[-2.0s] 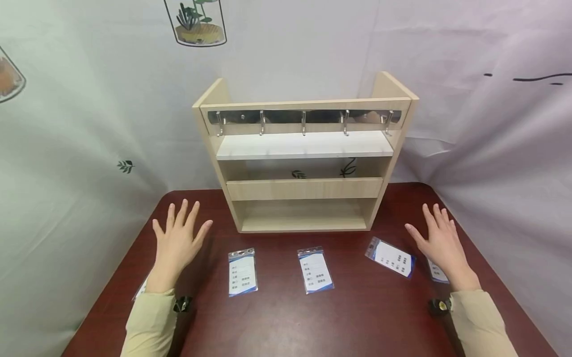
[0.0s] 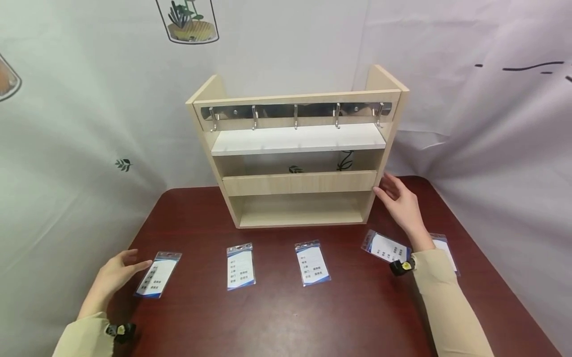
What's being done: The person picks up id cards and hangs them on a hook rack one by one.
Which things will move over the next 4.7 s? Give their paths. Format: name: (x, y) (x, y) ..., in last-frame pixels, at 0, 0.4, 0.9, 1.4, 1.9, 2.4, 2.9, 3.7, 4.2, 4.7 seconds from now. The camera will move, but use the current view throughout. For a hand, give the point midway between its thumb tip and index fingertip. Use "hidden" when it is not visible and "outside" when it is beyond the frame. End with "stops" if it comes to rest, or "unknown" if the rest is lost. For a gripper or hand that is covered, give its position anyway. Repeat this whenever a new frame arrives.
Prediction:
white and blue ID card in clear holder: (158, 275) (158, 275) (159, 275) (162, 274) (164, 270) (177, 254) (217, 237) (281, 217) (307, 194) (330, 172)
left hand: (132, 258) (134, 269) (140, 277) (146, 278) (145, 270) (161, 254) (203, 236) (268, 216) (293, 195) (314, 171)

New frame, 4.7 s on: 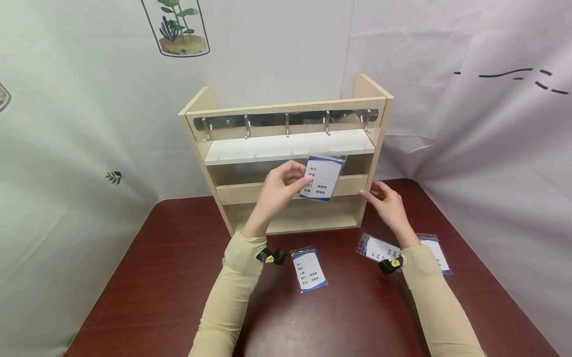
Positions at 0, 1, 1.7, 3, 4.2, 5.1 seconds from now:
white and blue ID card in clear holder: (322, 177) (357, 140) (364, 155) (366, 160) (358, 155) (359, 152)
left hand: (307, 177) (341, 142) (350, 153) (351, 157) (344, 155) (344, 156)

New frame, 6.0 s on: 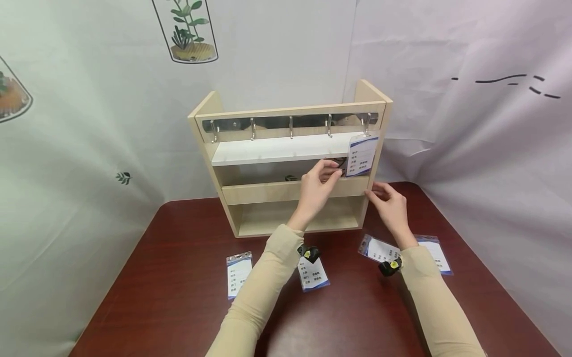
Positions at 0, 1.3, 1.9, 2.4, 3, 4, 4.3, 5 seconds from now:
left hand: (337, 168) (269, 186) (233, 209) (222, 228) (225, 243) (231, 261) (231, 263) (230, 266)

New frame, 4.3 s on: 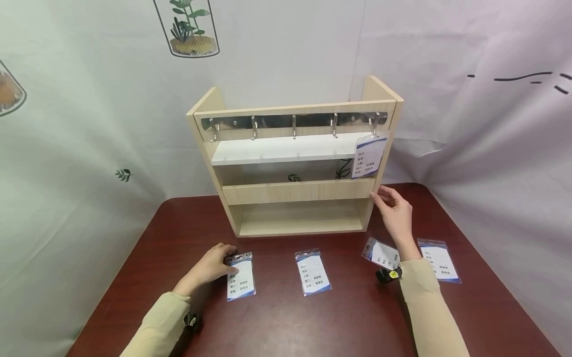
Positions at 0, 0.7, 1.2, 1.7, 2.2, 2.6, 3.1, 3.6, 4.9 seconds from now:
white and blue ID card in clear holder: (240, 277) (240, 277) (242, 276) (245, 274) (254, 261) (254, 262) (256, 260) (259, 248) (274, 224)
left hand: (231, 264) (230, 268) (231, 265) (233, 255) (242, 248) (243, 248) (245, 244) (249, 231) (266, 207)

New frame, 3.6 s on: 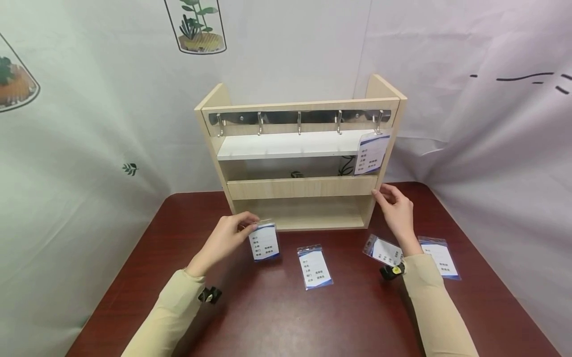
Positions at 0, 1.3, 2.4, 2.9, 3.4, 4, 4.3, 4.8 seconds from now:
white and blue ID card in clear holder: (264, 241) (279, 218) (313, 182) (325, 169) (334, 162) (342, 158) stops
left hand: (253, 225) (270, 201) (305, 160) (316, 143) (328, 134) (335, 129) stops

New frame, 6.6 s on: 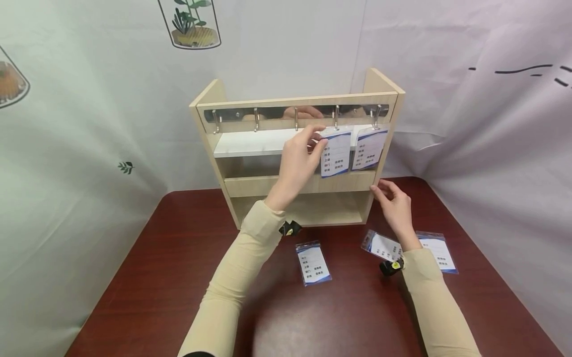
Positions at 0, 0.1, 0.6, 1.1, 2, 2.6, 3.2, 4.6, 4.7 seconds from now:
left hand: (323, 133) (321, 135) (310, 148) (304, 166) (302, 200) (302, 223) (302, 239) (303, 258) (303, 259)

